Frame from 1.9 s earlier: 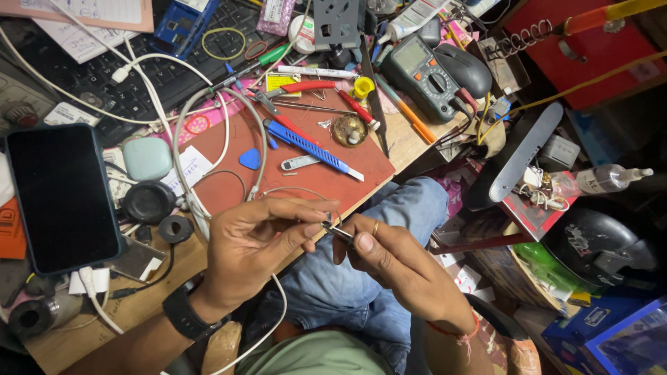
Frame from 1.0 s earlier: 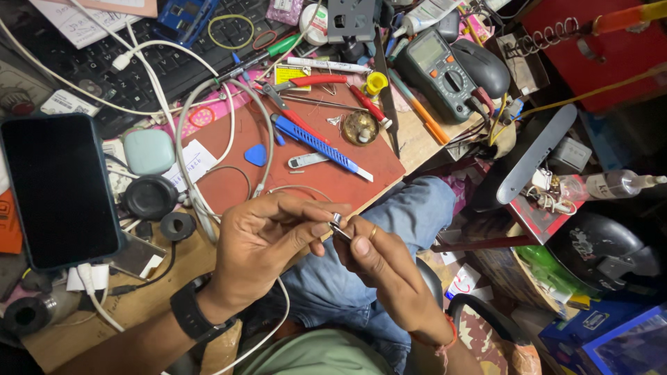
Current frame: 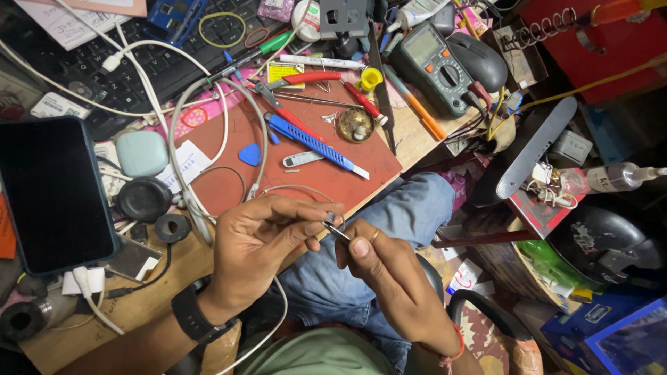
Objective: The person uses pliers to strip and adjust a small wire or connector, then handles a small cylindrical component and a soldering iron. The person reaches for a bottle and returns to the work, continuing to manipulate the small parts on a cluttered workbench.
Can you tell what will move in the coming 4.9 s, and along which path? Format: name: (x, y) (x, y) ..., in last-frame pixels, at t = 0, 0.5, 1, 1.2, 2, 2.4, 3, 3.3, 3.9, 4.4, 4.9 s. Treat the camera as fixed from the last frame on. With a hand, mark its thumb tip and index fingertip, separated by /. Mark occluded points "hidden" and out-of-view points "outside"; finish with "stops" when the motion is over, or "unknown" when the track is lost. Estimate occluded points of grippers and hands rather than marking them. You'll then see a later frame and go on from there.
right hand: (358, 238)/(345, 265) (358, 243)/(351, 263) (359, 243)/(351, 264) (358, 241)/(347, 263) (361, 243)/(352, 267) (360, 245)/(353, 266) (360, 245)/(349, 265) (358, 245)/(339, 252) (352, 240)/(320, 214) (354, 243)/(348, 260) (352, 242)/(342, 255)

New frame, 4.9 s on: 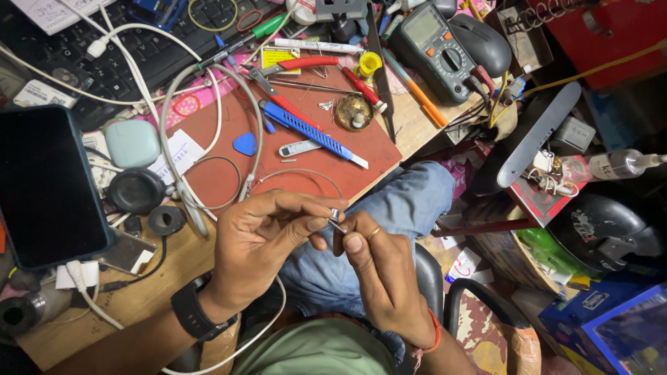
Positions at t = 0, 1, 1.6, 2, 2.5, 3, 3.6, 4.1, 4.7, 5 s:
left hand: (312, 218)/(324, 210) (314, 219)/(326, 211) (313, 219)/(325, 212) (314, 222)/(325, 213) (314, 222)/(326, 215) (313, 221)/(325, 213) (313, 220)/(325, 213) (316, 223)/(328, 216) (317, 226)/(329, 218) (319, 230)/(327, 221)
right hand: (351, 233)/(341, 246) (354, 237)/(343, 252) (353, 239)/(337, 244) (349, 240)/(343, 251) (354, 240)/(342, 254) (357, 239)/(349, 264) (355, 238)/(354, 264) (355, 239)/(348, 259) stops

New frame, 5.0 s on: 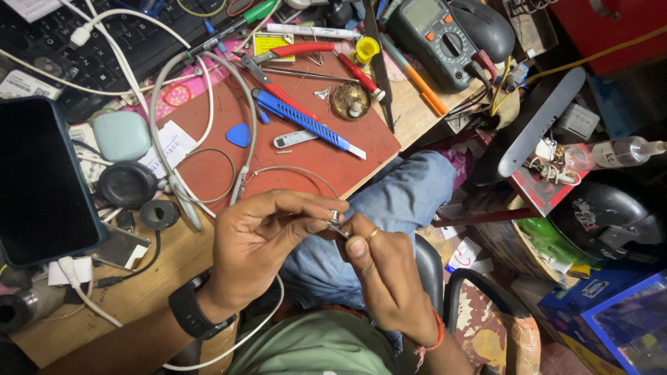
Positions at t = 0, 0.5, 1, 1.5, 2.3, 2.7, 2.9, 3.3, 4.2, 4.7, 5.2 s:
green-handled thread snips: (344, 232) (344, 236) (344, 233) (349, 250) (352, 242) (351, 242) (350, 244) (351, 240) (351, 239) (385, 243) (395, 242)
small metal earbud piece on a thin wire: (335, 217) (336, 220) (339, 219) (345, 231) (342, 229) (342, 229) (344, 229) (341, 226) (341, 226) (337, 225) (338, 219)
left hand: (316, 222)/(325, 213) (318, 225)/(325, 217) (319, 223)/(329, 215) (324, 239)/(334, 229) (324, 237)/(331, 226) (322, 238)/(333, 226) (322, 238)/(333, 226) (320, 232)/(331, 223) (319, 227)/(334, 218) (322, 228)/(327, 214) (326, 229)/(330, 211)
right hand: (353, 238)/(345, 250) (348, 240)/(342, 245) (356, 237)/(338, 245) (361, 256)/(351, 250) (355, 247)/(356, 246) (356, 247)/(354, 248) (361, 248)/(344, 244) (365, 241)/(346, 255) (365, 238)/(351, 260) (370, 245)/(354, 240) (345, 224)/(353, 211)

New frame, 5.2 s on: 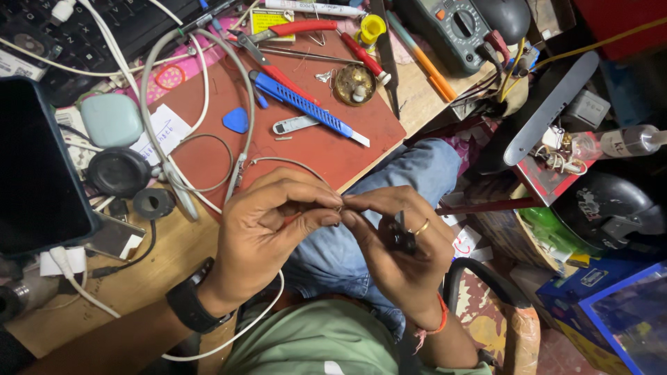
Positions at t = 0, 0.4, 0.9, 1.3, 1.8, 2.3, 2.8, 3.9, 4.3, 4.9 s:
green-handled thread snips: (399, 233) (421, 235) (381, 248) (395, 213) (392, 186) (384, 186) (418, 192) (398, 181) (297, 142) (302, 137)
small metal earbud piece on a thin wire: (340, 209) (341, 211) (338, 211) (344, 216) (348, 215) (335, 223) (339, 216) (330, 203) (284, 196) (285, 194)
left hand: (328, 219)/(332, 200) (329, 213)/(335, 201) (327, 207)/(332, 198) (332, 212)/(339, 202) (333, 213)/(338, 205) (330, 221)/(328, 204) (332, 226)/(334, 204) (318, 211)/(319, 191) (276, 207)/(268, 182) (276, 204)/(270, 186)
right hand: (347, 214)/(356, 202) (358, 217)/(371, 202) (346, 213)/(352, 201) (352, 214)/(361, 204) (368, 205)/(364, 201) (368, 201)/(359, 196) (372, 189)/(382, 176) (361, 173)/(365, 149) (305, 162)/(287, 113) (304, 212)/(315, 188)

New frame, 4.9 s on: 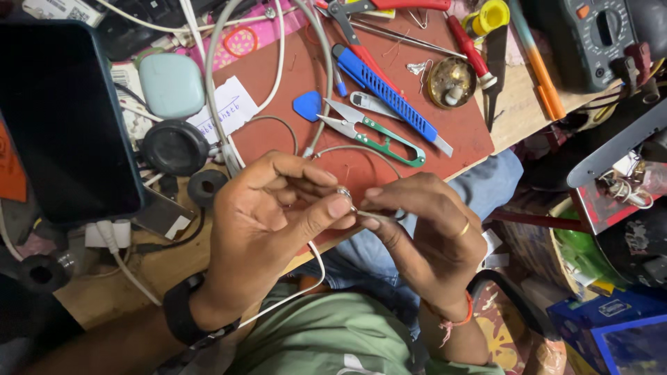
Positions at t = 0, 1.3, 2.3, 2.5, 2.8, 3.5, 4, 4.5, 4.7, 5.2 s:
small metal earbud piece on a thin wire: (345, 196) (354, 204) (353, 201) (354, 201) (353, 200) (355, 204) (359, 206) (359, 214) stops
left hand: (334, 206)/(329, 183) (335, 202)/(341, 193) (331, 196)/(338, 192) (329, 196)/(340, 192) (329, 195)/(339, 189) (333, 201)/(341, 193) (336, 206)/(344, 196) (343, 223)/(342, 205) stops
right hand: (361, 218)/(381, 196) (378, 204)/(384, 197) (379, 206)/(385, 197) (378, 206)/(384, 194) (376, 207)/(381, 193) (373, 208)/(382, 199) (380, 207)/(388, 198) (379, 215)/(386, 202) stops

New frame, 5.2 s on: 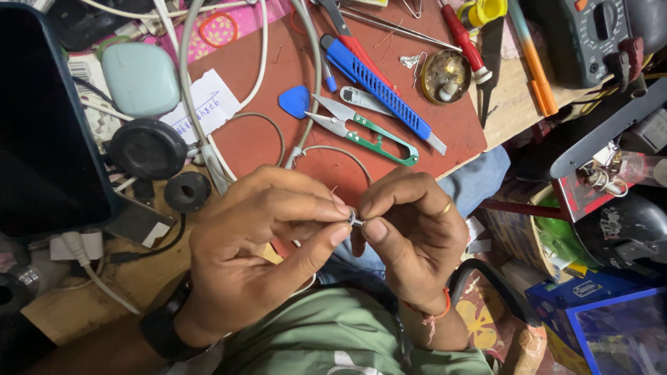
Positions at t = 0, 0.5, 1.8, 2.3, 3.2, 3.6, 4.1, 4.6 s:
left hand: (339, 229)/(336, 209) (334, 225)/(332, 207) (333, 229)/(326, 189) (332, 229)/(328, 195) (337, 228)/(333, 196) (345, 229)/(339, 204) (342, 227)/(344, 204) (339, 228)/(338, 198)
right hand: (370, 218)/(376, 205) (365, 215)/(376, 201) (365, 226)/(405, 199) (354, 222)/(402, 209) (353, 227)/(398, 209) (352, 232)/(400, 210) (365, 217)/(384, 206) (366, 208)/(389, 205)

